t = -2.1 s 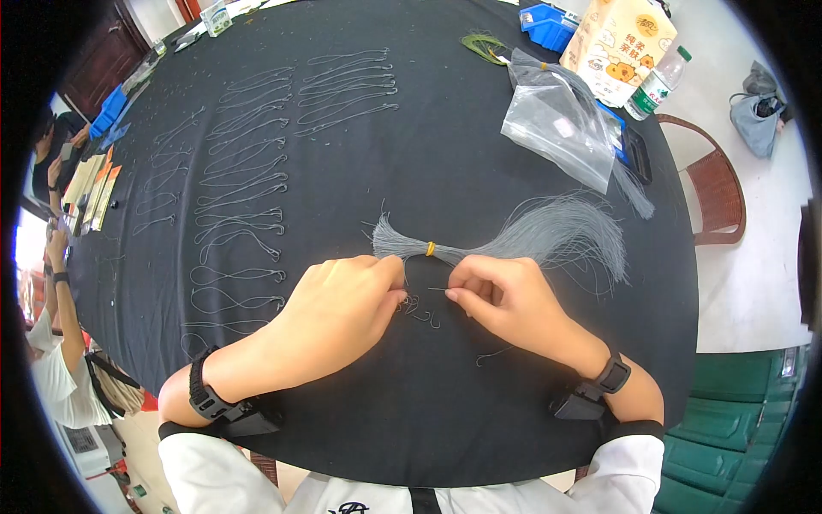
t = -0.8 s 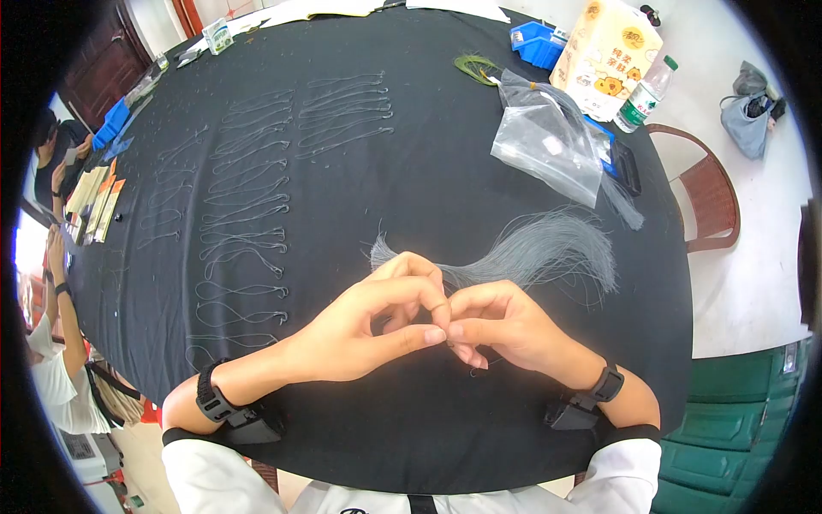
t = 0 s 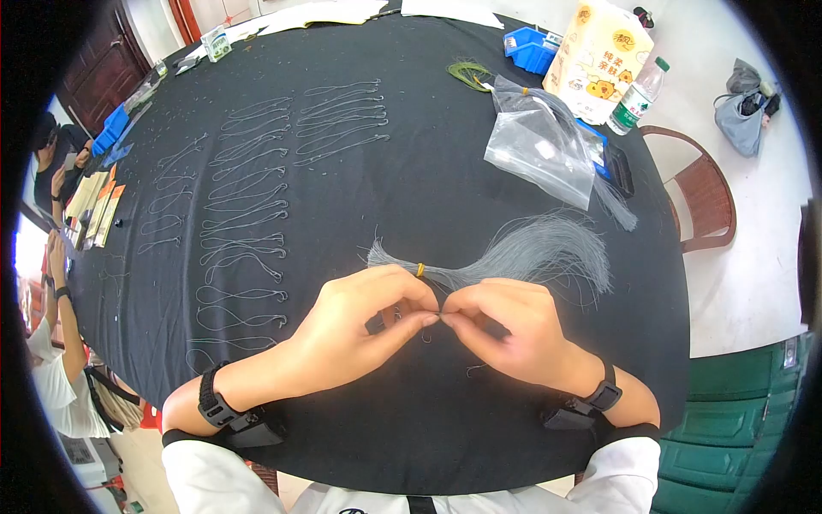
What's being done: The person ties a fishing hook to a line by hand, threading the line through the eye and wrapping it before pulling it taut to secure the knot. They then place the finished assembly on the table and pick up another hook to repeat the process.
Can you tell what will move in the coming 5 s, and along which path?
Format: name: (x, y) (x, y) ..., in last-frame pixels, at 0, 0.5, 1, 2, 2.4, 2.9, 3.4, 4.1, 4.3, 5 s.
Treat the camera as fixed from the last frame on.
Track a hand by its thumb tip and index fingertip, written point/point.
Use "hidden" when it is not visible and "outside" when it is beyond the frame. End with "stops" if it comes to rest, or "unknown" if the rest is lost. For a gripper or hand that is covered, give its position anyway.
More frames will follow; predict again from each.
gray fishing line strand: (444, 315) (443, 308) (444, 316) (461, 320) (457, 330) (453, 344) (453, 344) (454, 341) (453, 341) (456, 309)
small metal fishing hook: (437, 315) (435, 308) (439, 315) (446, 319) (448, 329) (447, 342) (448, 343) (450, 341) (448, 341) (429, 301)
left hand: (427, 324)/(428, 308) (420, 317)/(423, 303) (424, 323)/(428, 305) (422, 326)/(430, 312) (424, 334)/(433, 321) (422, 345)/(436, 332) (426, 349)/(438, 331) (428, 351)/(442, 334) (427, 348)/(440, 331) (414, 308)/(414, 299)
right hand: (451, 317)/(452, 311) (453, 314)/(454, 307) (453, 326)/(455, 315) (474, 326)/(476, 316) (465, 334)/(466, 328) (461, 348)/(456, 345) (464, 347)/(456, 343) (465, 344)/(457, 347) (462, 345)/(458, 344) (498, 374)/(496, 362)

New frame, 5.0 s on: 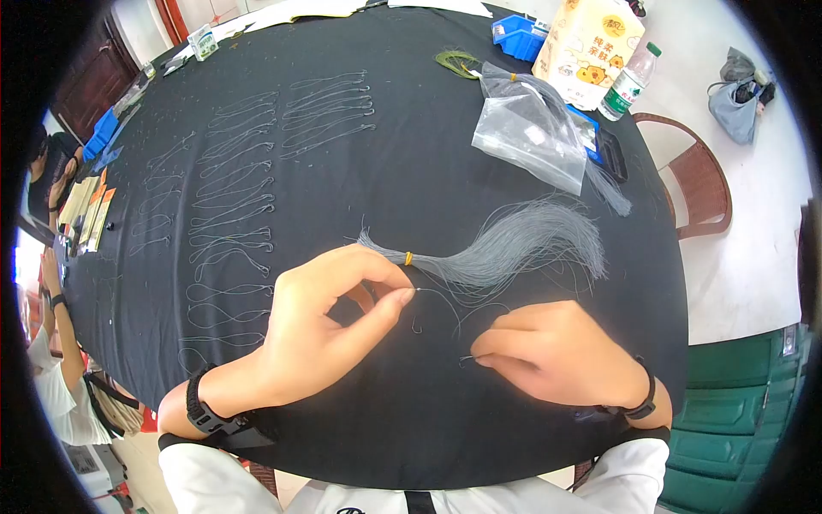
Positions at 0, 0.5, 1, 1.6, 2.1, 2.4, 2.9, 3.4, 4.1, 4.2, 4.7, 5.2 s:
gray fishing line strand: (443, 297) (435, 289) (433, 288) (425, 285) (405, 250) (389, 257) (376, 252) (377, 246) (370, 238) (370, 237) (434, 323) (385, 262)
small metal fishing hook: (415, 289) (408, 284) (406, 283) (399, 273) (374, 254) (352, 260) (335, 256) (332, 251) (329, 245) (329, 244) (414, 318) (347, 266)
fishing hook with gray line attached: (470, 357) (450, 376) (441, 387) (444, 392) (485, 380) (500, 314) (501, 313) (505, 320) (503, 325) (490, 338) (398, 390) (460, 317)
left hand: (400, 297)/(399, 288) (393, 290)/(399, 286) (396, 290)/(403, 286) (384, 275)/(391, 275) (353, 257)/(365, 255) (327, 260)/(334, 265) (302, 258)/(315, 260) (299, 254)/(315, 255) (294, 248)/(315, 250) (297, 248)/(316, 250) (388, 323)/(399, 312) (321, 274)/(333, 269)
right hand: (490, 364)/(488, 352) (462, 380)/(463, 369) (454, 389)/(453, 376) (459, 399)/(458, 386) (516, 373)/(511, 370) (530, 322)/(524, 312) (521, 307)/(520, 300) (522, 316)/(524, 311) (524, 333)/(525, 324) (513, 351)/(513, 340) (428, 395)/(417, 379) (502, 316)/(505, 299)

